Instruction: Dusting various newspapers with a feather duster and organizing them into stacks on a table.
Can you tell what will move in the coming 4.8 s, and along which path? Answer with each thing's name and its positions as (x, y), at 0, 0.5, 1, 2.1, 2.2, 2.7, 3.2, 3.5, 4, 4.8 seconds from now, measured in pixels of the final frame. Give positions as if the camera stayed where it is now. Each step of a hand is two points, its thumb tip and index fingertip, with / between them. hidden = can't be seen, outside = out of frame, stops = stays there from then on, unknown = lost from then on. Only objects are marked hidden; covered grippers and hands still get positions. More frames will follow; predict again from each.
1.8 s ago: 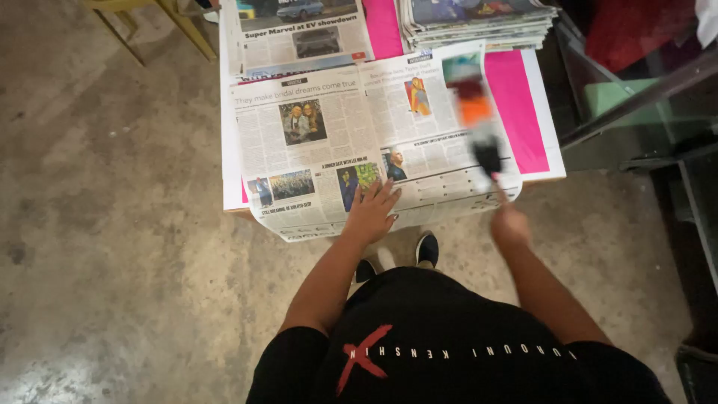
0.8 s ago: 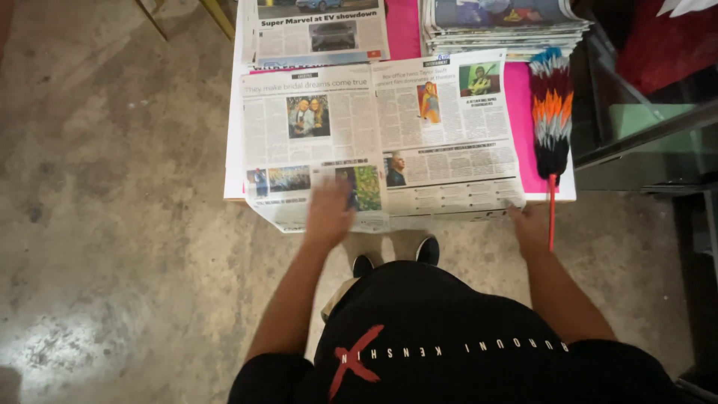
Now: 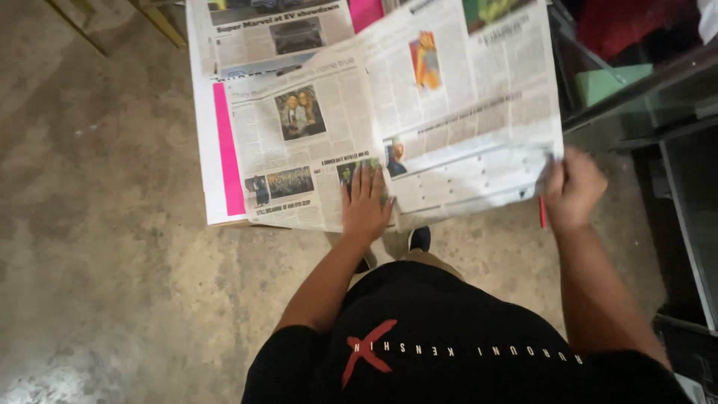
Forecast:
Lifestyle/Entertainment newspaper: (379, 123) (381, 103) (402, 80) (407, 95) (408, 99) (401, 112) (385, 114) (384, 113) (395, 105) (401, 100)
left hand: (391, 200)/(375, 170) (398, 157)/(379, 131) (452, 155)/(431, 123) (362, 176)/(315, 189) (327, 202)/(285, 217) (308, 221)/(304, 226) (288, 217)/(287, 223) (293, 217)/(274, 223) (455, 200)/(434, 167) (453, 196)/(434, 167)
right hand: (558, 161)/(558, 154) (556, 84)/(558, 81) outside (599, 93)/(601, 97) (597, 96)/(599, 100) (589, 108)/(591, 111) (569, 123)/(568, 124) (564, 127)/(560, 128) (562, 125)/(562, 123) (567, 119)/(567, 119)

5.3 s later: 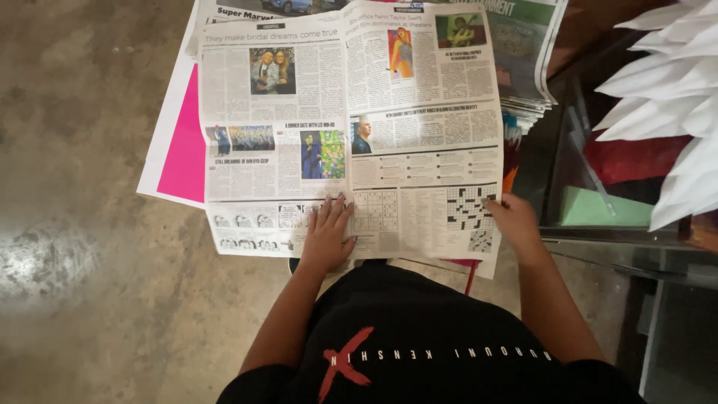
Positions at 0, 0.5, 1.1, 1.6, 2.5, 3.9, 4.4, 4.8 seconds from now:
multicolored feather duster: (509, 175) (509, 175) (509, 175) (509, 175) (489, 189) (313, 157) (209, 211) (378, 165)
Lifestyle/Entertainment newspaper: (349, 132) (338, 139) (271, 138) (293, 139) (300, 129) (277, 147) (259, 185) (268, 190)
left hand: (352, 240)/(350, 206) (334, 235)/(331, 201) (203, 202)/(217, 187) (222, 225)/(206, 202) (218, 232)/(217, 235) (214, 244)/(214, 239) (145, 253)/(140, 252) (144, 263)/(143, 268)
right hand: (486, 201)/(487, 203) (446, 199)/(449, 201) (254, 188)/(244, 170) (327, 241)/(334, 217) (472, 249)/(479, 254) (371, 221)/(368, 204) (307, 248)/(296, 235) (409, 248)/(407, 221)

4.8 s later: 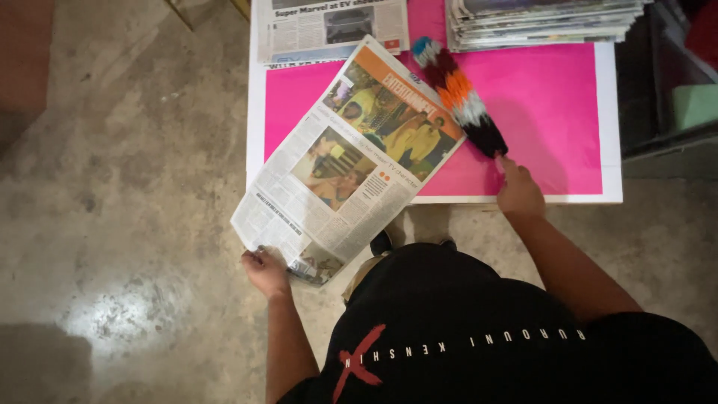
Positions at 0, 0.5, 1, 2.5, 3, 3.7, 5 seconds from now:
multicolored feather duster: (461, 101) (500, 97) (507, 101) outside stops
Lifestyle/Entertainment newspaper: (348, 163) (337, 156) (398, 123) (340, 99) (393, 71) outside outside
Motoring newspaper with 'Super Marvel' headline: (334, 18) (334, 18) (334, 18) (334, 18) (334, 18) (334, 18) outside
left hand: (260, 249)/(260, 253) (238, 202)/(219, 194) (358, 142)/(347, 111) (280, 171)/(281, 164) (332, 144)/(332, 134) (386, 145)/(359, 116) (391, 145)/(332, 124)
right hand: (509, 186)/(501, 157) (533, 184)/(532, 158) (517, 195)/(522, 171) (447, 124)/(418, 129) (462, 128)/(456, 135) outside (399, 3)/(398, 7)

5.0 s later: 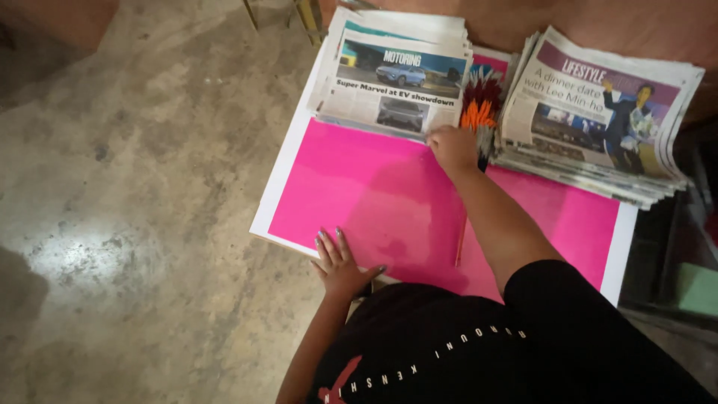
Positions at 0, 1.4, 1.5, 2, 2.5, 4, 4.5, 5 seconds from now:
multicolored feather duster: (480, 114) (440, 257) (437, 282) (441, 308) (416, 320) (608, 370) (610, 393) (464, 368)
Motoring newspaper with 'Super Marvel' headline: (395, 90) (420, 259) (434, 262) (458, 278) (458, 276) (475, 315) (462, 286) (493, 282)
left hand: (386, 270)/(335, 229) (346, 284)/(339, 267) (362, 293)/(355, 273) (367, 335)/(386, 322) (371, 339)/(386, 317) (412, 317)/(427, 309) (406, 238)/(414, 212) (424, 360)/(436, 335)
right hand: (432, 140)/(430, 143) (445, 343)/(461, 321) (439, 362)/(453, 339) (469, 395)/(469, 369) (464, 384)/(459, 355) outside/(584, 390) outside/(575, 401) (521, 395)/(517, 378)

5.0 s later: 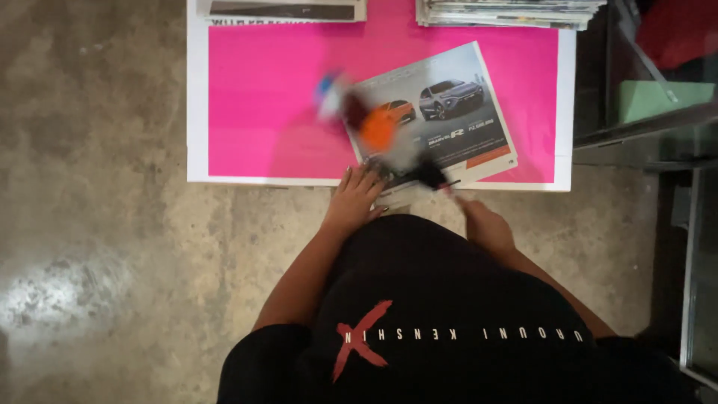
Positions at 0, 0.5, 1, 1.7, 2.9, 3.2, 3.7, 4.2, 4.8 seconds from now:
multicolored feather duster: (384, 135) (463, 94) (549, 78) (510, 19) stops
Motoring newspaper with 'Super Marvel' headline: (429, 118) (428, 119) (425, 123) (397, 136) outside (428, 28) (406, 55) (408, 63) (355, 65)
left hand: (381, 210)/(385, 180) (388, 204)/(390, 172) (365, 191)/(376, 172) (324, 162)/(337, 160) (294, 38)/outside (323, 102)/(321, 41) (350, 161)/(335, 126) (362, 139)/(367, 112) (258, 131)/(264, 122)
right hand: (475, 210)/(469, 198) (520, 187)/(516, 169) (564, 183)/(566, 164) (506, 120)/(514, 119) outside (528, 87)/(538, 75) (471, 138)/(477, 137) (441, 111)/(427, 98) (424, 171)/(434, 148)

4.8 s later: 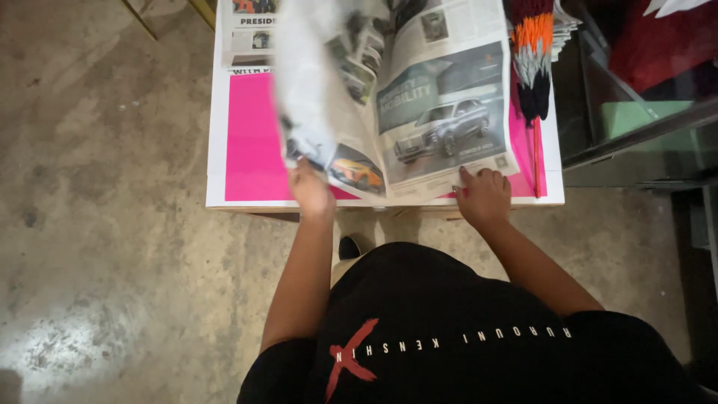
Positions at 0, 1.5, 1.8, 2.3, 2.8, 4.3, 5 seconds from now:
multicolored feather duster: (533, 47) (395, 135) (500, 139) (457, 135) (407, 78) (215, 108) (243, 42)
left hand: (300, 158)/(306, 150) (400, 213)/(407, 186) (401, 214)/(410, 185) (396, 213)/(409, 185) (430, 190)/(422, 171) (229, 208)/(226, 200) (270, 154)/(270, 145)
right hand: (456, 189)/(464, 167) (455, 237)/(451, 215) (510, 243)/(515, 220) (492, 231)/(490, 211) (442, 192)/(438, 163) (367, 184)/(357, 169) (362, 183)/(359, 175)

